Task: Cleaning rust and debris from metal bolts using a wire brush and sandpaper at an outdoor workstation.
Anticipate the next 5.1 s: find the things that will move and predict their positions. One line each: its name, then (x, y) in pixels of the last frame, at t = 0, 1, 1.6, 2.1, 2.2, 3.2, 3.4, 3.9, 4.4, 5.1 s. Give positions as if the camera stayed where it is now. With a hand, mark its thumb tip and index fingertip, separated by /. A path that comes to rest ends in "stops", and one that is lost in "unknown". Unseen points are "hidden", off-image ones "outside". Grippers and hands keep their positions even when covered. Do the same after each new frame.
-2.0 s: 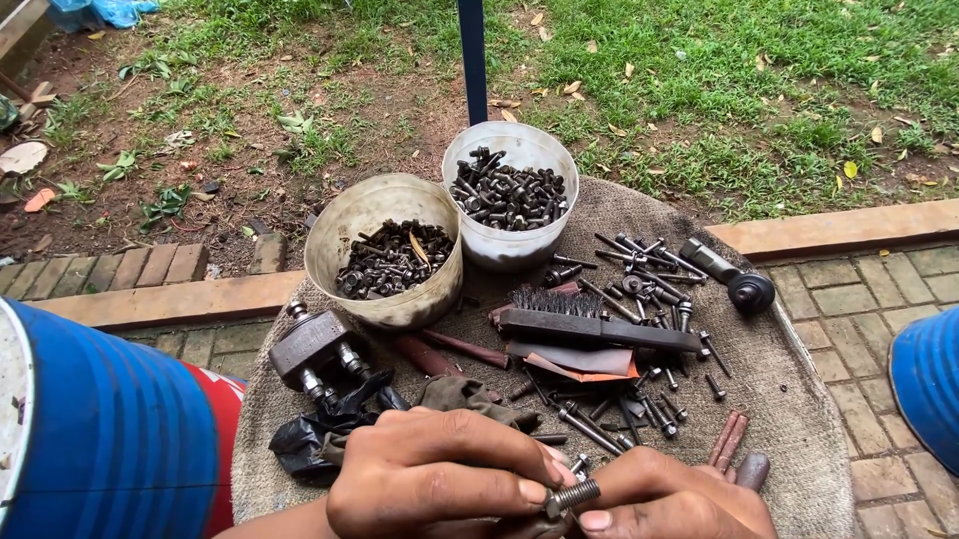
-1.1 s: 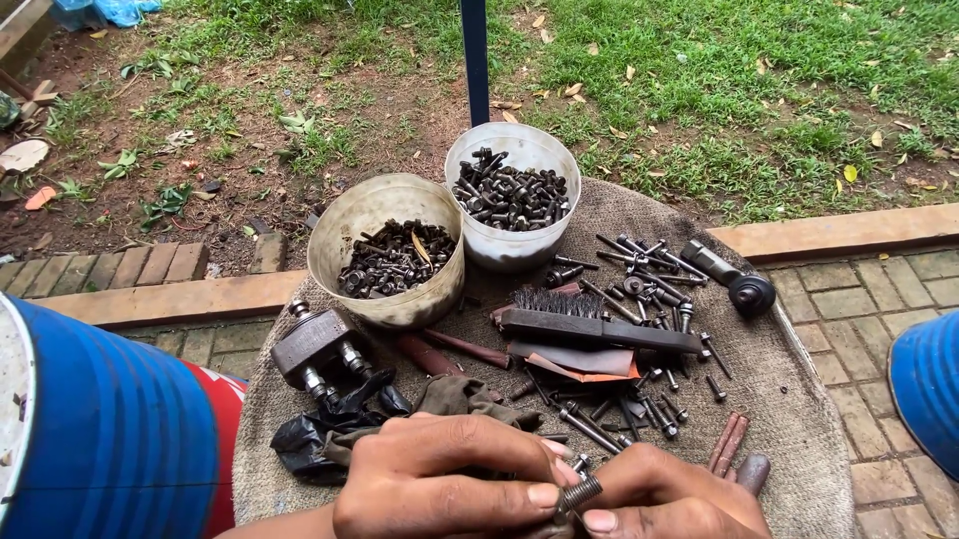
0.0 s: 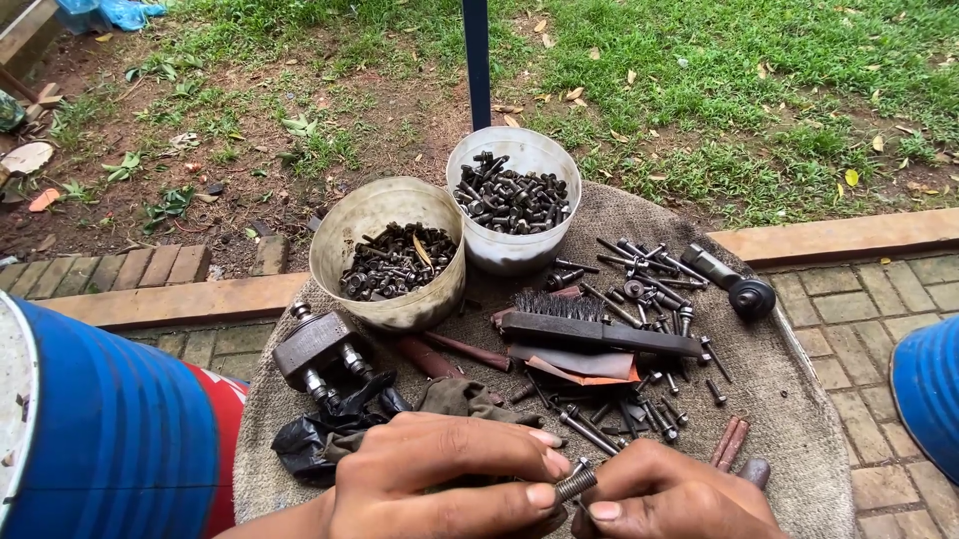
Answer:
short threaded steel bolt: (574, 485) (578, 501) (572, 497) (572, 509) (573, 511) (567, 493) (569, 497) (570, 493) (578, 501) (576, 500)
left hand: (520, 527)/(547, 497) outside/(553, 502) outside/(547, 510) outside/(547, 523) outside/(549, 523) (531, 526)/(545, 494) (521, 528)/(545, 513) (550, 531)/(552, 485) (527, 537)/(558, 509) (525, 529)/(555, 503)
right hand: (605, 534)/outside (588, 515)/(575, 527) (583, 517)/(576, 525) (578, 521)/(576, 529) (580, 520)/(576, 535) (587, 517)/(578, 526) (591, 538)/outside (585, 530)/(578, 522) (582, 526)/outside (590, 529)/outside

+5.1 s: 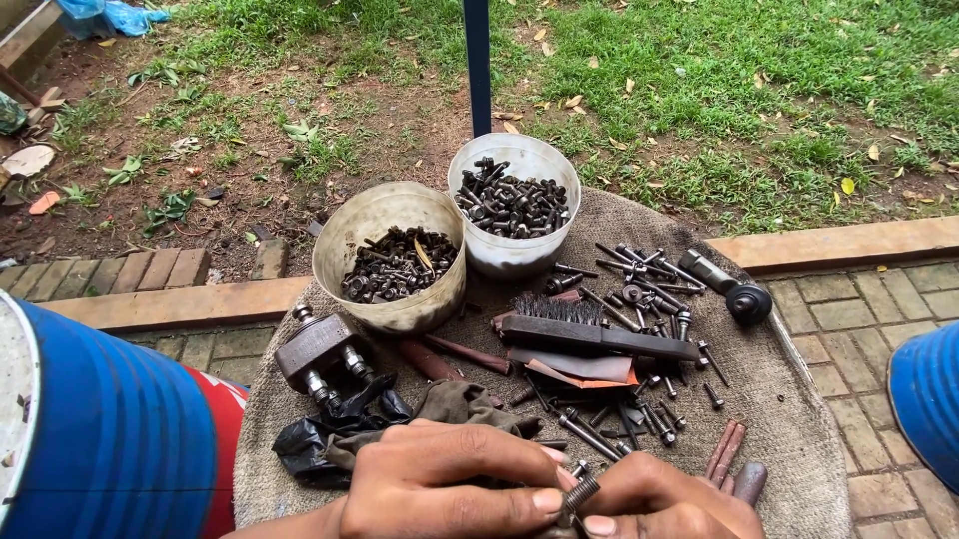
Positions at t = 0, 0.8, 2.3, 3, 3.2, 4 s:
short threaded steel bolt: (578, 494) (576, 501) (582, 496) (568, 483) (565, 456) (549, 412)
small dark abrasive piece: (577, 524) hidden (585, 517) (605, 481) (596, 420) hidden
left hand: (529, 523)/(558, 497) (490, 528)/(549, 504) (525, 531)/(570, 511) (523, 528)/(549, 498) (526, 507)/(541, 459) (564, 422)/(569, 397)
right hand: (591, 527)/outside (581, 508)/outside (592, 517)/(588, 522) (620, 493)/(632, 475) (616, 433)/(612, 417) (551, 398)/(567, 389)

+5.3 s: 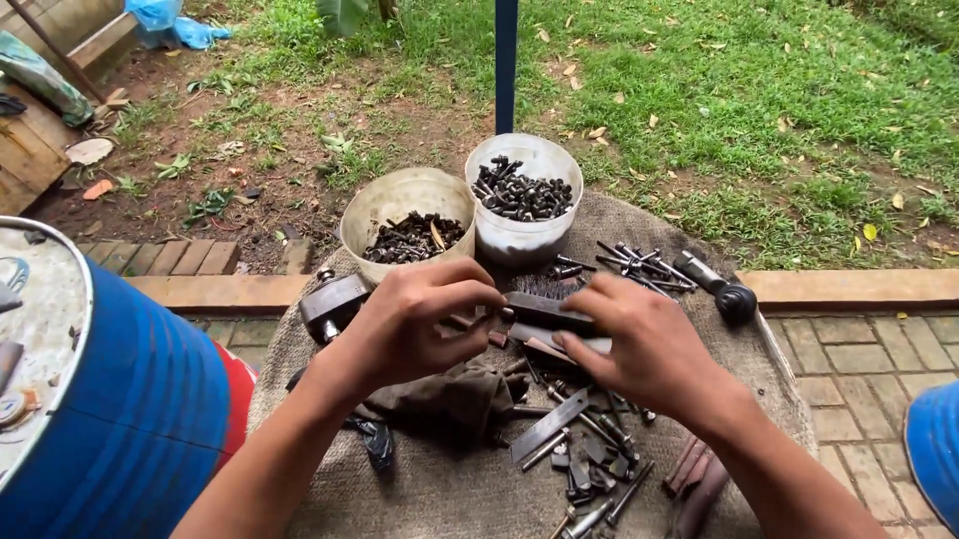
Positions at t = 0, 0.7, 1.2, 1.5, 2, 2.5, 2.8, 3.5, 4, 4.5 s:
short threaded steel bolt: (498, 313) (493, 312) (538, 347) (549, 376) hidden hidden hidden hidden hidden hidden
dark-handled wire brush: (557, 310) (598, 270) (615, 395) (656, 381) (616, 384) (611, 400) (613, 386) (629, 389) (614, 375) (678, 315)
left hand: (501, 325)/(501, 306) (491, 307)/(508, 296) (546, 368)/(544, 326) (560, 392)/(561, 345) (558, 403)/(533, 357) (548, 402)/(558, 363) (548, 413)/(571, 373) (551, 388)/(558, 342) (556, 374)/(580, 334) (546, 384)/(547, 337)
right hand: (558, 342)/(565, 312) (571, 312)/(582, 278) (670, 372)/(632, 364) (618, 339)/(642, 352) (636, 342)/(634, 355) (632, 358)/(627, 369) (643, 375)/(643, 359) (660, 380)/(658, 353) (585, 387)/(666, 365) (684, 331)/(639, 316)

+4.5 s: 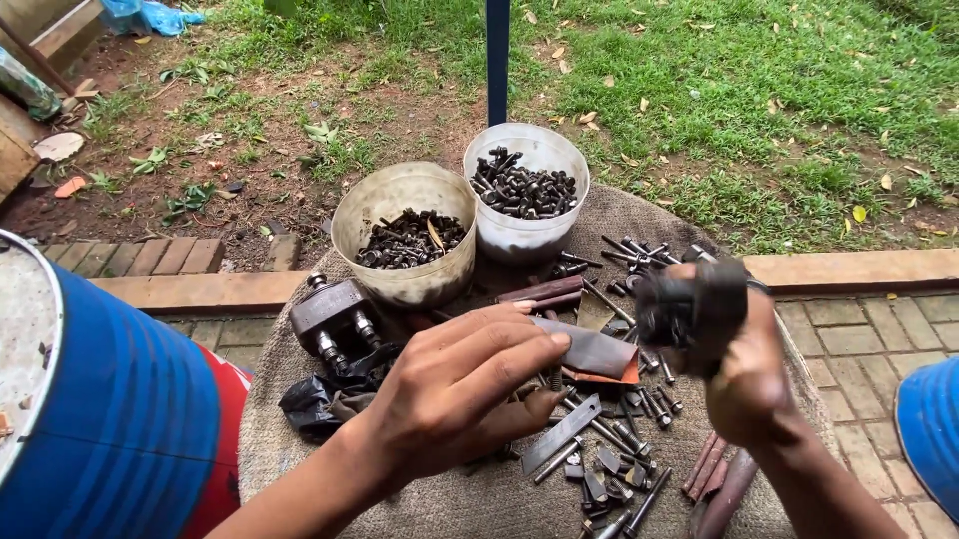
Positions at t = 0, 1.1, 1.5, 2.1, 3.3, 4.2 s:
short threaded steel bolt: hidden (568, 339) (555, 337) hidden (588, 360) hidden
dark-handled wire brush: (701, 311) (647, 351) (642, 390) (619, 414) (732, 316) (614, 367)
left hand: (561, 396)/(563, 343) (566, 356)/(580, 362) (560, 356)/(581, 358) (555, 365)/(585, 365) (586, 380)/(575, 415) (572, 362)/(588, 366)
right hand: (712, 331)/(658, 312) (683, 386)/(653, 348) (640, 346)/(657, 350) (632, 343)/(656, 357) (595, 372)/(626, 329) (654, 370)/(643, 339)

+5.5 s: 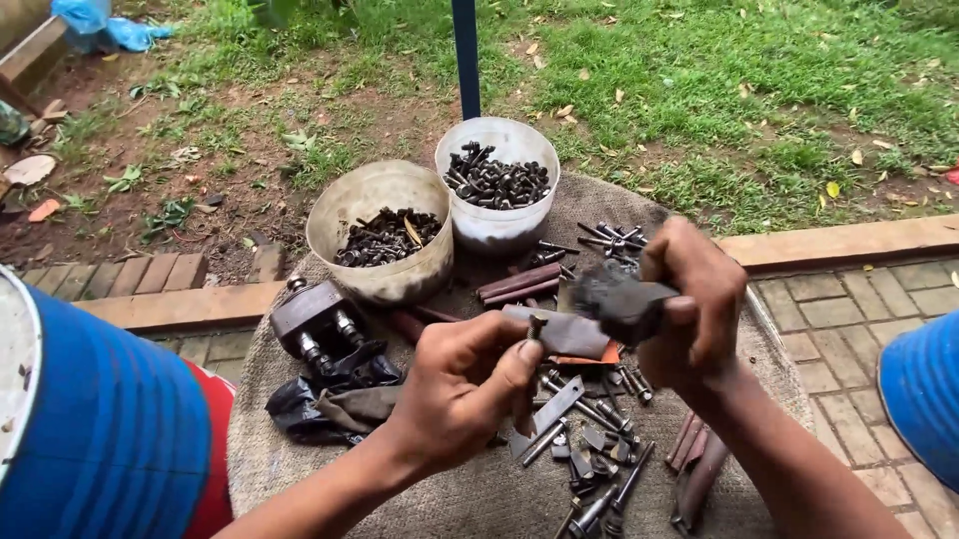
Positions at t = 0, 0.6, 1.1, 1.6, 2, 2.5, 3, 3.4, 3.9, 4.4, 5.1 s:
short threaded steel bolt: (533, 329) (531, 324) (499, 315) (507, 328) hidden hidden hidden hidden hidden hidden (447, 332)
dark-handled wire brush: (626, 304) (588, 320) (551, 299) (540, 296) (526, 292) stops
olive-brown cloth rag: (372, 407) (372, 407) (372, 407) (509, 332) (513, 349) (564, 367) (504, 374) (540, 402) (501, 409) (529, 395) (520, 337)
left hand: (540, 352)/(550, 357) (539, 342)/(537, 348) (500, 333)/(486, 346) (498, 354)/(483, 339) (508, 369)/(489, 366) (504, 383)/(492, 391) (514, 391)/(480, 399) (533, 381)/(537, 346) (458, 334)/(495, 325) (501, 378)/(504, 360) (438, 339)/(425, 332)
right hand: (683, 312)/(658, 296) (634, 338)/(626, 306) (534, 282)/(582, 276) (548, 327)/(532, 291) (527, 352)/(519, 337) (623, 292)/(603, 271) (525, 398)/(523, 375) (563, 362)/(558, 378) (535, 379)/(514, 373) (523, 360)/(495, 368) (567, 311)/(544, 313)

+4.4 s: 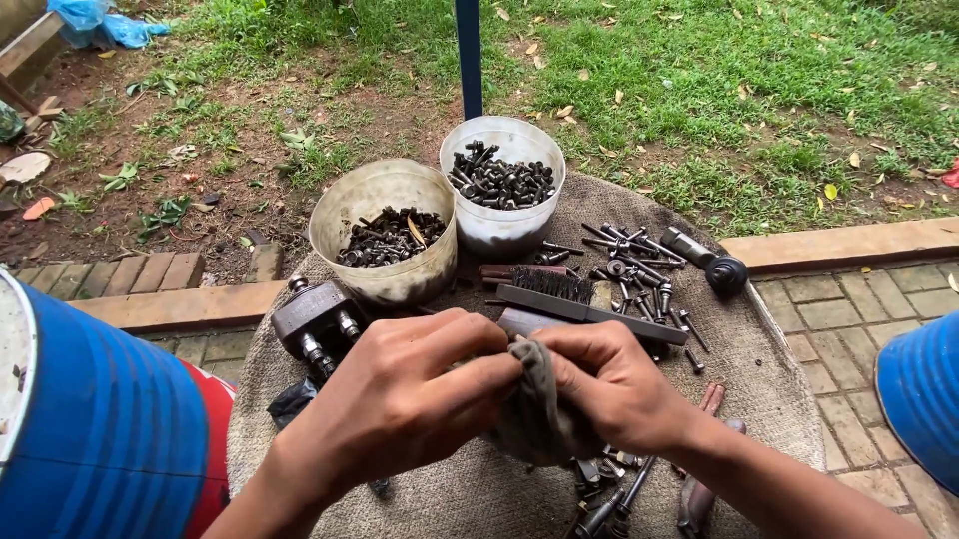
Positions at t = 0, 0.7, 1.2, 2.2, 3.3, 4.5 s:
short threaded steel bolt: hidden (458, 337) (513, 342) (578, 275) hidden hidden
olive-brown cloth rag: (539, 401) (528, 341) (447, 452) stops
round-headed steel bolt: hidden hidden hidden hidden (500, 314) (540, 367)
folded gray and orange sandpaper: (527, 323) hidden hidden (547, 330) (536, 324) (536, 324)
left hand: (513, 384)/(515, 365) (450, 345)/(436, 337) (502, 350)/(493, 329) (602, 416)/(603, 404) (481, 335)/(480, 321) (526, 372)/(531, 354)
right hand: (532, 365)/(502, 372) (577, 315)/(552, 317) (527, 376)/(504, 331) (576, 282)/(584, 271) (537, 440)/(558, 420) (567, 390)/(553, 374)

